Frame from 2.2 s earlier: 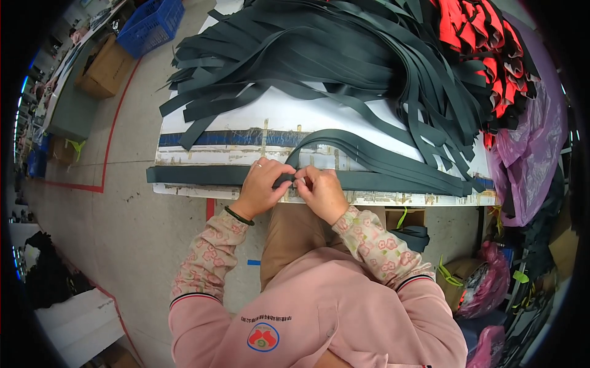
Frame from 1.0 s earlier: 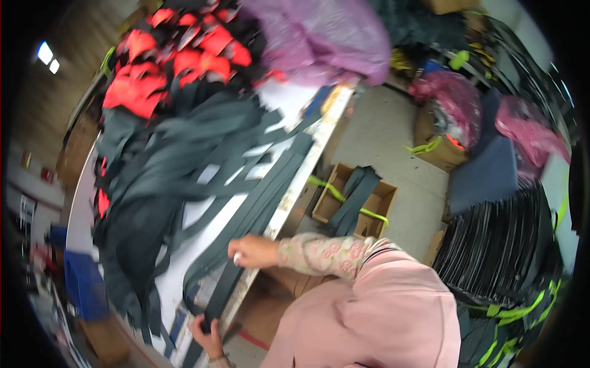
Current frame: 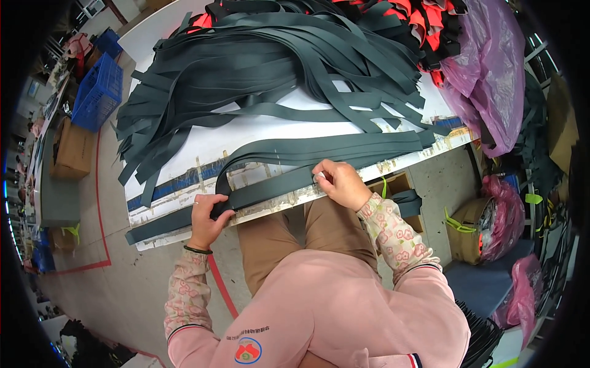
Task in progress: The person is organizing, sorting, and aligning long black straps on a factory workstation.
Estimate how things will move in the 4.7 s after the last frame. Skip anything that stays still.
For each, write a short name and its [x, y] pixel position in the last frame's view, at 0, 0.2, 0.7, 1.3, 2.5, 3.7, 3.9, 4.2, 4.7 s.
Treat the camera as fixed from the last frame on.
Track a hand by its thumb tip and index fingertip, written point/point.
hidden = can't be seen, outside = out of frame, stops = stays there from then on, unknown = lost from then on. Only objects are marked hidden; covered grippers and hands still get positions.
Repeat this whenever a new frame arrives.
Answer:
bundle of long dark straps: [281, 152] [280, 148] [285, 175] [276, 166] [281, 144] [258, 145] [264, 143] [278, 145] [285, 147]
small white marking chalk: [319, 177] [319, 173] [333, 167] [288, 202] [259, 184] [241, 200] [259, 193] [327, 168] [316, 173]
left hand: [232, 212]/[225, 199] [232, 209]/[225, 196] [247, 204]/[239, 191] [241, 195]/[239, 186] [232, 201]/[229, 191] [235, 204]/[234, 190] [235, 203]/[234, 191] [231, 204]/[229, 193] [226, 205]/[225, 194]
right hand: [319, 178]/[319, 174] [319, 175]/[319, 172] [336, 160]/[336, 159] [291, 204]/[278, 177] [259, 188]/[257, 178] [242, 200]/[242, 194] [261, 193]/[262, 188] [325, 168]/[326, 166] [317, 176]/[315, 173]

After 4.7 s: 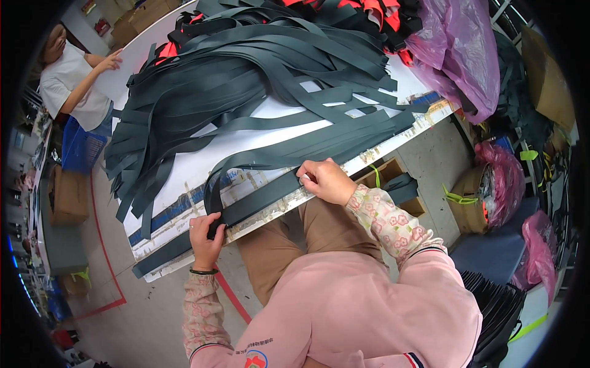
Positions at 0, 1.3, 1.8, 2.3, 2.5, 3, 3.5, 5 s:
bundle of long dark straps: [267, 158] [264, 161] [259, 157] [243, 160] [242, 160] [241, 161] [254, 156] [263, 158]
small white marking chalk: [303, 178] hidden hidden [234, 215] [236, 216] [235, 219] [302, 173] [306, 181]
left hand: [222, 227]/[219, 216] [213, 224]/[213, 215] [226, 220]/[224, 205] [228, 223]/[224, 207] [229, 223]/[225, 205] [228, 223]/[226, 207] [229, 225]/[224, 208] [227, 229]/[219, 211]
right hand: [305, 181]/[303, 178] [244, 229]/[233, 218] [241, 209]/[237, 204] [236, 219]/[233, 212] [237, 218]/[237, 214] [236, 219]/[237, 215] [301, 174]/[301, 172] [305, 183]/[305, 183]

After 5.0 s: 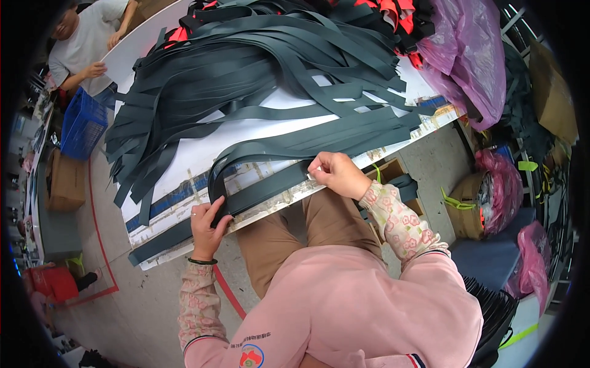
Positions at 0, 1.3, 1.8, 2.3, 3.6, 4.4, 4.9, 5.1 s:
bundle of long dark straps: [272, 148] [271, 153] [257, 149] [263, 152] [258, 150] [272, 151] stops
small white marking chalk: [313, 174] hidden hidden hidden [256, 205] [312, 173] [315, 171] [317, 171]
right hand: [312, 176]/[313, 176] [257, 222]/[244, 205] [272, 222]/[249, 206] [277, 214]/[259, 197] [258, 202]/[260, 201] [314, 174]/[315, 174] [313, 176]/[313, 175] [318, 174]/[316, 173]

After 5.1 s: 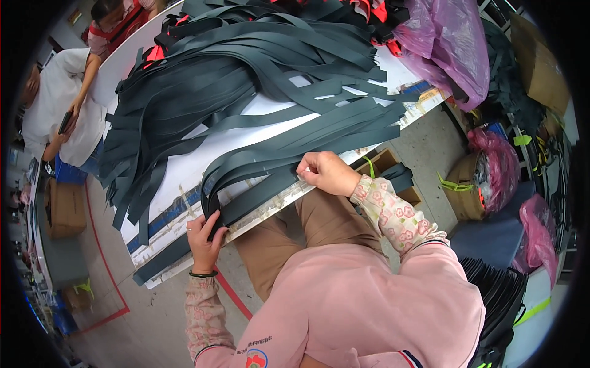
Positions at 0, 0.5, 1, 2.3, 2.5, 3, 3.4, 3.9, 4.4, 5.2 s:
bundle of long dark straps: [256, 156] [262, 157] [246, 160] [253, 157] [255, 157] [255, 157] [259, 152] [263, 165] [260, 163] [237, 157]
small white marking chalk: [302, 173] [267, 194] [234, 214] [305, 169] [301, 175] hidden hidden hidden hidden [232, 220]
left hand: [225, 229]/[218, 213] [212, 227]/[214, 213] [225, 224]/[222, 208] [221, 228]/[221, 212] [220, 228]/[219, 213] [219, 229]/[218, 214] [225, 228]/[218, 212] [220, 229]/[215, 215] [214, 230]/[219, 216] [226, 227]/[221, 208]
right hand: [304, 176]/[302, 176] [239, 211]/[229, 196] [235, 214]/[235, 211] [308, 169]/[306, 164] [302, 177]/[303, 175] [299, 178]/[301, 177] [302, 175]/[298, 175] [262, 226]/[256, 222] [260, 222]/[240, 200] [232, 221]/[234, 219]

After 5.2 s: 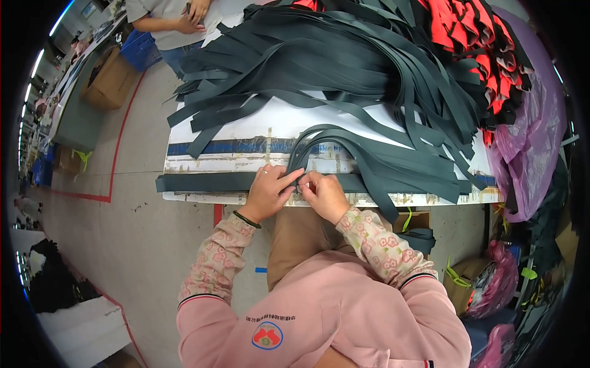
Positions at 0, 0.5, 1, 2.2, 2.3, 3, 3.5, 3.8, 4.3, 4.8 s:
bundle of long dark straps: [346, 139] [348, 137] [355, 145] [357, 147] [354, 146] [348, 146] [344, 144] [332, 138] [349, 149] [352, 155]
small white marking chalk: [302, 187] [355, 183] [379, 188] [381, 190] [379, 188] [305, 186] [302, 186] [335, 178] [360, 182] [384, 187]
right hand: [302, 188]/[304, 188] [358, 181]/[357, 181] [381, 189]/[382, 189] [383, 191]/[381, 192] [382, 190]/[379, 190] [308, 185]/[308, 177] [305, 186]/[307, 185] [341, 178]/[338, 170] [462, 146]/[457, 131] [386, 189]/[383, 182]

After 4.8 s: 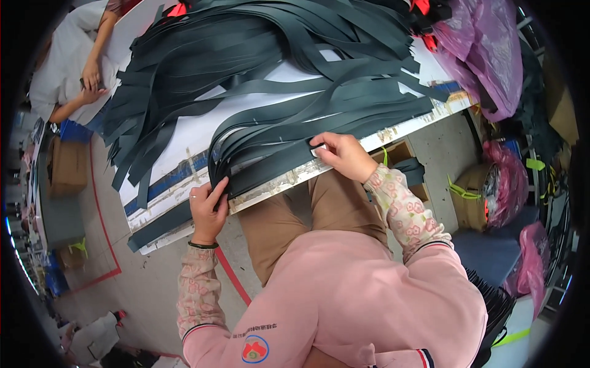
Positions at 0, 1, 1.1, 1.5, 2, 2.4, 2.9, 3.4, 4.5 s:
bundle of long dark straps: [267, 136] [268, 130] [265, 133] [266, 134] [268, 132] [276, 131] [272, 127] [255, 128] [269, 128]
small white marking chalk: [318, 150] [316, 152] [315, 153] [314, 154] [320, 154] [297, 164] [268, 177] [241, 190] [321, 149]
right hand: [320, 152]/[315, 145] [318, 150]/[317, 151] [318, 151]/[317, 152] [317, 153]/[317, 153] [322, 152]/[319, 153] [277, 190]/[271, 187] [238, 184]/[228, 168] [241, 188]/[243, 186] [322, 148]/[323, 150]

